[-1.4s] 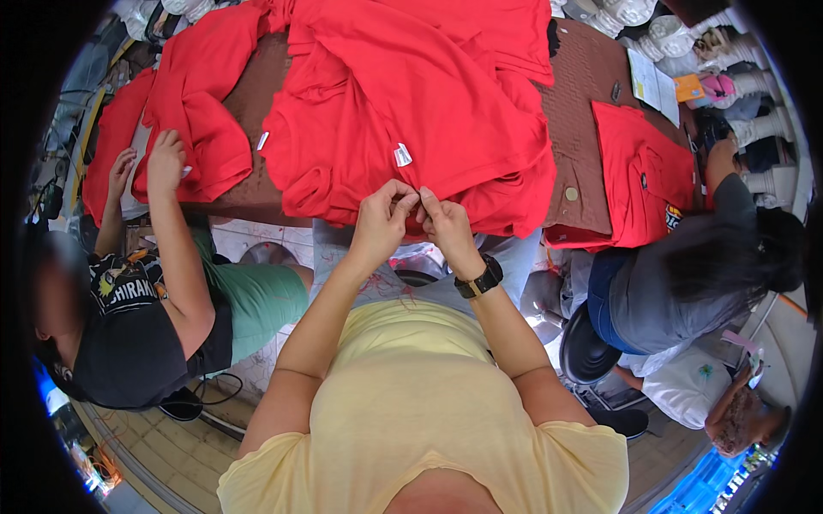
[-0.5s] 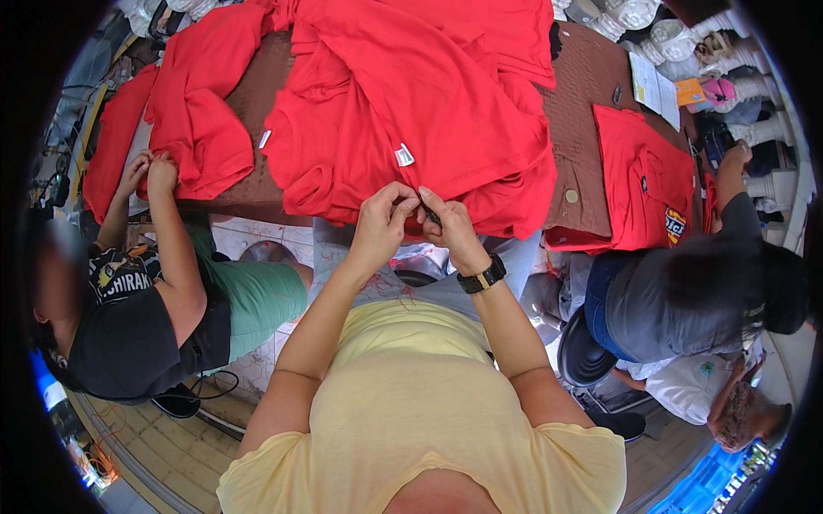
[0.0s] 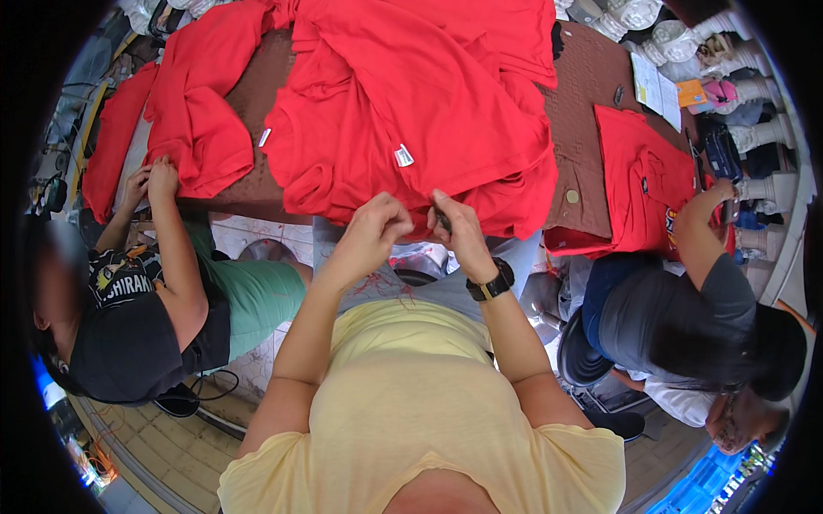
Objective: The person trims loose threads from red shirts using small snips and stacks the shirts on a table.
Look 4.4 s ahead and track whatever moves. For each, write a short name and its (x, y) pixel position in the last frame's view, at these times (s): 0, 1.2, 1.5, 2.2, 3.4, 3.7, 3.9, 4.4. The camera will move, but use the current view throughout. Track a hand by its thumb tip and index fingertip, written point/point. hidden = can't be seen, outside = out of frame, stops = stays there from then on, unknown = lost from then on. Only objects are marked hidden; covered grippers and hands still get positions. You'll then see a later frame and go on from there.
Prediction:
small black thread snips: (444, 220) (458, 191) (462, 191) (421, 210) (456, 194) (454, 197) stops
left hand: (407, 218)/(402, 214) (401, 187)/(401, 188) (404, 191)/(402, 193) (405, 198)/(403, 200) (394, 194)/(394, 195) (407, 204)/(401, 200) (406, 199)/(403, 198) (401, 214)/(397, 216)
right hand: (434, 192)/(435, 226) (439, 178)/(450, 206) (443, 178)/(445, 203) (423, 193)/(419, 231) (437, 187)/(447, 207) (435, 190)/(445, 210) (432, 191)/(442, 213) (432, 195)/(432, 219)

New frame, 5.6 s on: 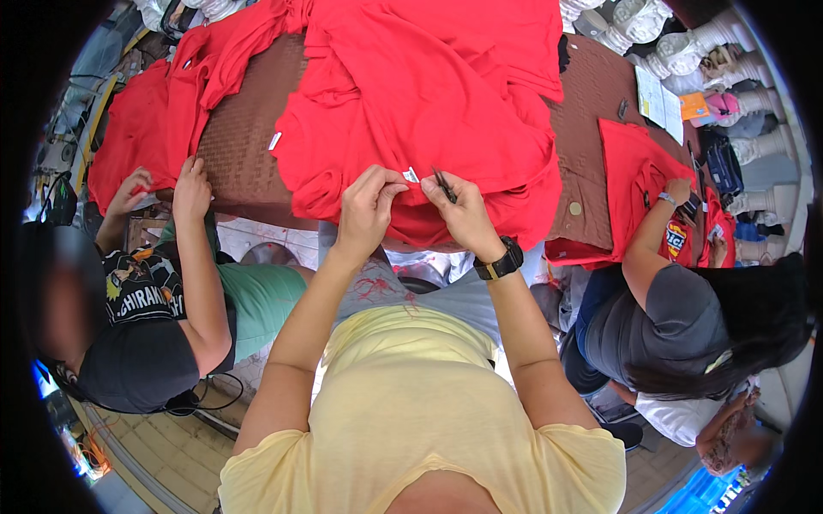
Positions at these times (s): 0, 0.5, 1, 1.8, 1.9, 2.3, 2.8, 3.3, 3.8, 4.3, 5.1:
small black thread snips: (447, 189) (456, 172) (452, 177) hidden hidden hidden (458, 179) (456, 185) (433, 218) hidden hidden
left hand: (397, 186)/(399, 179) (413, 189)/(408, 174) (405, 178)/(404, 182) (412, 186)/(412, 185) (414, 187)/(414, 186) (414, 192)/(414, 191) (405, 183)/(409, 185) (411, 185)/(412, 182) (413, 186)/(416, 184) (415, 192)/(418, 190) (407, 259)/(401, 248)
right hand: (424, 185)/(424, 196) (436, 167)/(434, 187) (431, 169)/(431, 188) (463, 179)/(449, 191) (445, 195)/(435, 220) (433, 189)/(428, 221) (430, 179)/(442, 179) (434, 180)/(434, 183) (438, 198)/(427, 230) (437, 187)/(432, 219) (452, 193)/(452, 214)

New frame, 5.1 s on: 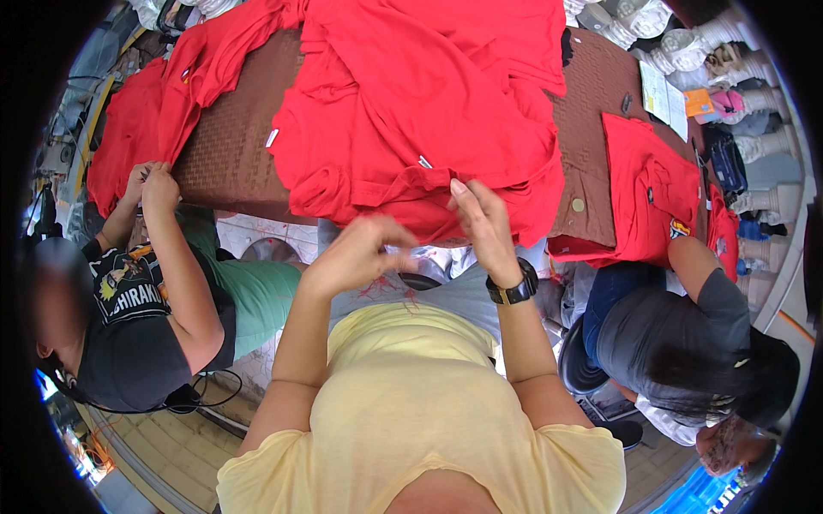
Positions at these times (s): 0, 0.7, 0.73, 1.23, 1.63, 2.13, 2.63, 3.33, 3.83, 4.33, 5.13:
small black thread snips: hidden (467, 172) (467, 173) (483, 169) (495, 166) (512, 163) (457, 151) (448, 163) (409, 193) (415, 271) (543, 176)
red long-sleeved shirt: (440, 100) (437, 97) (437, 97) (436, 98) (436, 97) (431, 93) (424, 89) (425, 96) (426, 92) (426, 93) (417, 101)
left hand: (405, 255)/(399, 244) (407, 179)/(405, 174) (408, 180)/(407, 176) (407, 184)/(409, 182) (404, 245)/(403, 238) (365, 163)/(363, 167) (350, 145)/(351, 133) (359, 133)/(357, 136) (354, 160)/(358, 145) (341, 146)/(336, 124) (380, 226)/(387, 196)
right hand: (451, 187)/(451, 209) (443, 171)/(443, 171) (443, 169)/(443, 170) (426, 182)/(423, 217) (441, 176)/(441, 212) (477, 158)/(485, 157) (436, 146)/(446, 137) (424, 169)/(437, 156) (393, 196)/(400, 184) (413, 266)/(414, 252) (529, 177)/(538, 147)

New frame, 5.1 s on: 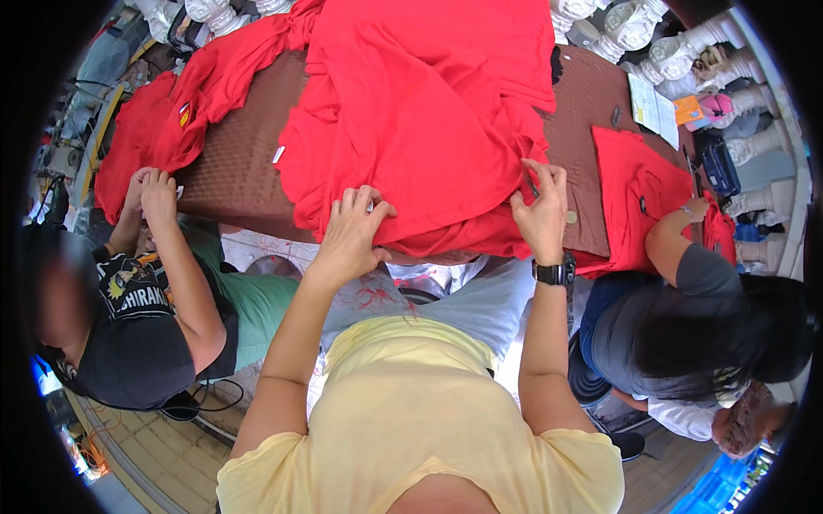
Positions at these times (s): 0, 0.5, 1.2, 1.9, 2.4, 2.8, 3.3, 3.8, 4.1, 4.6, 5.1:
small black thread snips: (535, 191) (416, 170) (534, 217) (555, 149) (568, 199) (558, 177) (543, 146) (496, 154) (635, 62) (700, 69) (628, 50)
red long-sleeved shirt: (418, 122) (410, 126) (420, 133) (424, 161) (412, 171) (428, 108) (372, 152) (354, 148) (374, 89) (383, 51) (386, 114)
left hand: (382, 239)/(389, 210) (308, 228)/(310, 225) (230, 214)/(230, 186) (278, 153)/(267, 155) (248, 190)/(245, 204) (172, 69)/(177, 43) (228, 42)/(230, 19) (214, 55)/(220, 34) (162, 32)/(164, 16) unknown
right hand: (522, 193)/(530, 164) (405, 184)/(398, 161) (535, 209)/(536, 197) (548, 135)/(545, 147) (547, 186)/(554, 191) (662, 83)/(663, 91) (538, 120)/(539, 134) (475, 148)/(488, 155) (616, 47)/(617, 49) (667, 39)/(659, 23) (626, 35)/(627, 30)

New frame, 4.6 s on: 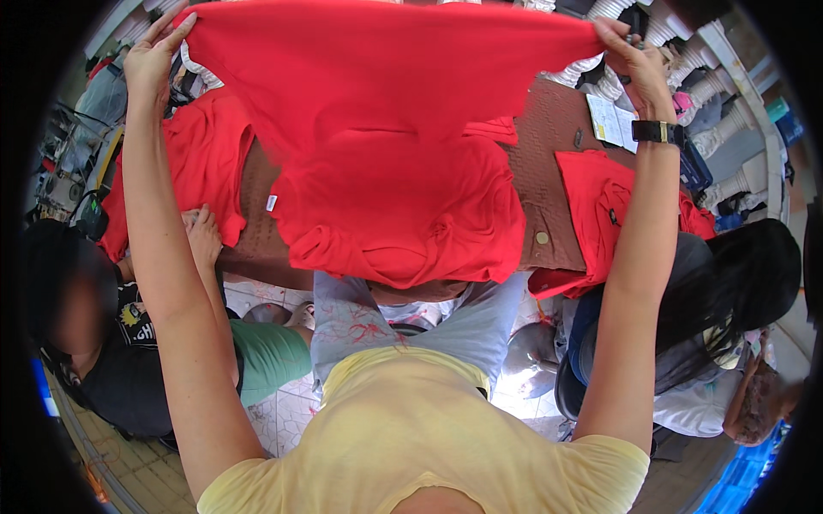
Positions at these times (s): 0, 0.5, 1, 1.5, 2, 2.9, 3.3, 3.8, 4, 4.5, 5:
small black thread snips: (638, 46) (579, 53) (526, 140) (471, 227) (464, 232) (459, 235) (422, 254) (424, 258) (429, 261) (448, 235) (459, 239)
red long-sleeved shirt: (392, 77) (399, 123) (406, 78) (391, 107) stops
red long-sleeved shirt: (401, 216) (401, 216) (401, 216) (388, 203) (387, 204) (384, 203) stops
left hand: (185, 18)/(182, 5) (193, 42)/(188, 46) (266, 58)/(262, 47) (417, 240)/(412, 234) (410, 219)/(411, 220) (406, 227)/(411, 231) (410, 233)/(415, 236) (415, 238)/(417, 240) (418, 244)/(420, 248) (414, 238)/(407, 226) (420, 239)/(418, 221)
right hand: (603, 31)/(596, 20) (573, 41)/(574, 37) (525, 60)/(537, 52) (441, 229)/(456, 231) (445, 226)/(447, 236) (442, 227)/(445, 236) (430, 248)/(418, 269) (427, 242)/(420, 269) (432, 244)/(428, 271) (427, 237)/(439, 223) (441, 237)/(439, 226)

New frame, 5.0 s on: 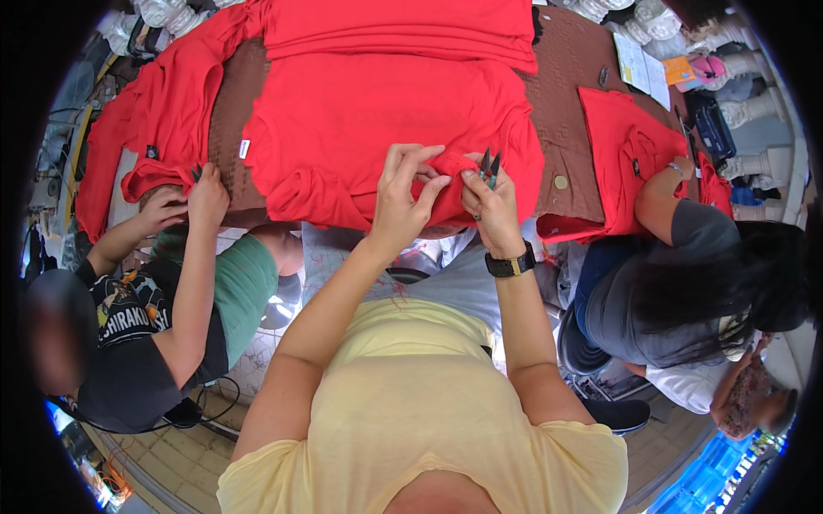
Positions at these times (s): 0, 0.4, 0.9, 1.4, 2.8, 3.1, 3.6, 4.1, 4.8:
small black thread snips: (487, 173) (492, 173) (495, 174) (499, 176) hidden (471, 184) (469, 199) (434, 208) (446, 200)
left hand: (441, 174)/(439, 153) (434, 162)/(432, 158) (411, 161)/(415, 163) (437, 182)/(426, 166) (431, 188)/(429, 188) (428, 184)/(421, 172) (436, 181)/(436, 170) (421, 173)/(420, 174) (426, 179)/(428, 180)
right hand: (466, 170)/(464, 157) (477, 166)/(475, 157) (484, 165)/(484, 159) (484, 166)/(484, 159) (448, 183)/(445, 211) (442, 174)/(453, 167) (446, 184)/(452, 178) (444, 190)/(424, 213) (452, 176)/(432, 206)

